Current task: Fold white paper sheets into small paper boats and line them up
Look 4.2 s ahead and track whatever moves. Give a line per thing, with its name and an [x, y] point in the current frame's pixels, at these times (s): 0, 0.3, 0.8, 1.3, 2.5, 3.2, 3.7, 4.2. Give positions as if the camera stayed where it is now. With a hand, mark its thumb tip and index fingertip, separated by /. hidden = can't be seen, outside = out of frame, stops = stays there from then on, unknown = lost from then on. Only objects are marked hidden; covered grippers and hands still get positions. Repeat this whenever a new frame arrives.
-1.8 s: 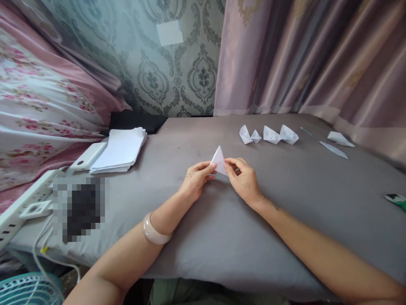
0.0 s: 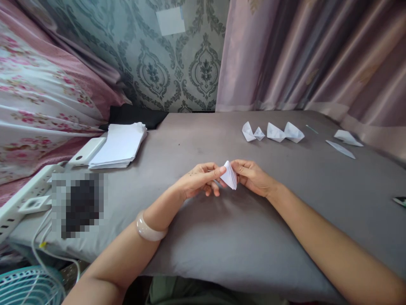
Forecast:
white folded paper boat: [229, 175] [224, 171] [221, 175] [221, 179] [220, 171] [218, 168] [219, 172] [220, 172]
left hand: [228, 169]/[223, 178] [225, 167]/[215, 171] [223, 164]/[223, 167] [220, 165]/[219, 172] [216, 165]/[217, 162] [218, 169]/[220, 167] [207, 167]/[212, 164] [210, 181]/[215, 171]
right hand: [231, 163]/[227, 172] [229, 163]/[227, 168] [224, 166]/[224, 165] [220, 167]/[219, 175] [225, 170]/[222, 168] [223, 170]/[219, 168] [228, 168]/[225, 165] [234, 177]/[227, 170]

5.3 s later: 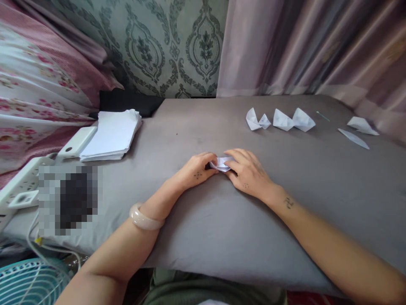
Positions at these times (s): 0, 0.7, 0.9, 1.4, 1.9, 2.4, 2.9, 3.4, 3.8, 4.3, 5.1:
white folded paper boat: [221, 164] [220, 160] [219, 158] [216, 161] [216, 156] [216, 157] [214, 156] [214, 157] [216, 164] stops
left hand: [217, 170]/[219, 166] [217, 159]/[212, 157] [215, 154]/[209, 146] [212, 154]/[209, 152] [214, 152]/[209, 149] [213, 148]/[213, 150] [204, 145]/[207, 146] [214, 148]/[211, 146] [218, 150]/[218, 153] [213, 160]/[215, 155] [211, 164]/[216, 158]
right hand: [228, 169]/[224, 167] [226, 161]/[229, 167] [224, 161]/[221, 166] [218, 164]/[219, 169] [216, 167]/[216, 161] [216, 169]/[216, 169] [215, 169]/[212, 169] [217, 166]/[213, 159] [213, 166]/[216, 161] [222, 164]/[218, 160] [223, 167]/[216, 167]

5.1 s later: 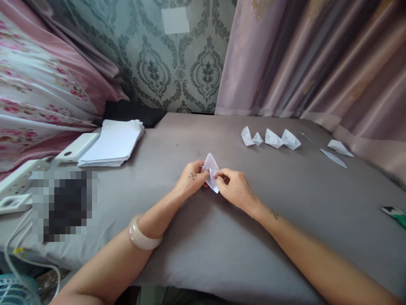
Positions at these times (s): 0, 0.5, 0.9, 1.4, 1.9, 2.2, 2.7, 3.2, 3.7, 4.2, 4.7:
left hand: [209, 174]/[214, 170] [212, 164]/[214, 165] [209, 164]/[211, 163] [210, 164]/[212, 164] [210, 161]/[211, 165] [208, 159]/[210, 161] [213, 172]/[216, 171] [213, 173]/[215, 171] [218, 170]/[219, 175] [211, 171]/[212, 177] [210, 165]/[210, 165]
right hand: [220, 179]/[213, 178] [220, 179]/[209, 176] [220, 180]/[208, 177] [218, 181]/[209, 179] [218, 180]/[209, 178] [220, 178]/[207, 175] [223, 172]/[213, 164] [221, 169]/[218, 176] [220, 170]/[217, 175] [218, 177]/[215, 182] [220, 177]/[211, 181]

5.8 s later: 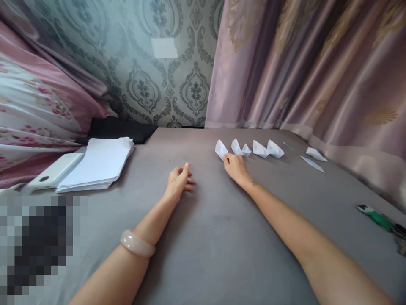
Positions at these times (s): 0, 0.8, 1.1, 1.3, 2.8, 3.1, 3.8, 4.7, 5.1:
white paper sheet: [98, 164] [98, 164] [98, 164] [98, 164] [103, 157] [103, 157] hidden [131, 158] [200, 196]
left hand: [190, 163]/[191, 171] [191, 166]/[192, 173] [193, 167]/[192, 173] [195, 172]/[193, 175] [121, 171]/[106, 170] [120, 172]/[107, 169] unknown
right hand: [226, 158]/[224, 160] [226, 153]/[227, 151] [228, 160]/[229, 152] [223, 183]/[219, 179] [219, 189]/[217, 188] [219, 189]/[217, 188] [220, 189]/[217, 188] [220, 189]/[216, 189] [219, 201]/[209, 193]

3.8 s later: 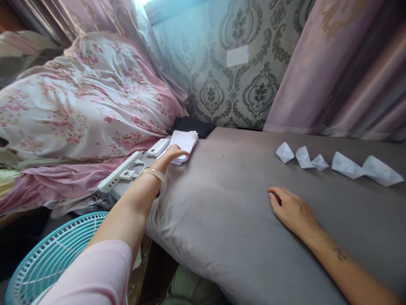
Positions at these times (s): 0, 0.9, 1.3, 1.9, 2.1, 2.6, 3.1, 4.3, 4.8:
white paper sheet: hidden [202, 145] [251, 188] [255, 189] [256, 184] [256, 183] [258, 182] [257, 185] [255, 178]
right hand: [272, 195]/[268, 193] [272, 194]/[267, 194] [270, 205]/[259, 194] [276, 208]/[263, 200] [273, 199]/[267, 198] [270, 191]/[272, 190] [270, 190]/[280, 177] [268, 197]/[270, 183] [272, 197]/[265, 198]

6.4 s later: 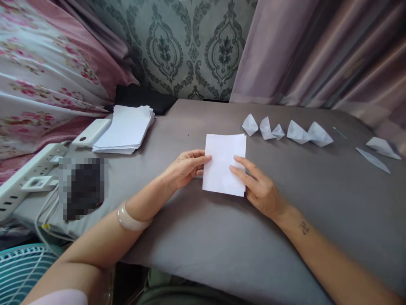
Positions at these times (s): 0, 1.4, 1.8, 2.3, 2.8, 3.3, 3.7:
white paper sheet: [225, 164] [234, 162] [228, 163] [227, 170] [231, 162] [229, 160] [230, 158]
left hand: [215, 157]/[214, 157] [217, 157]/[213, 152] [240, 180]/[229, 151] [226, 164]/[228, 159] [212, 155]/[215, 153] [209, 154]/[212, 153] [209, 153]/[211, 152]
right hand: [251, 179]/[231, 169] [243, 168]/[250, 175] [234, 179]/[241, 186] [245, 169]/[243, 180] [266, 156]/[263, 161] [263, 158]/[262, 166] [269, 156]/[263, 163]

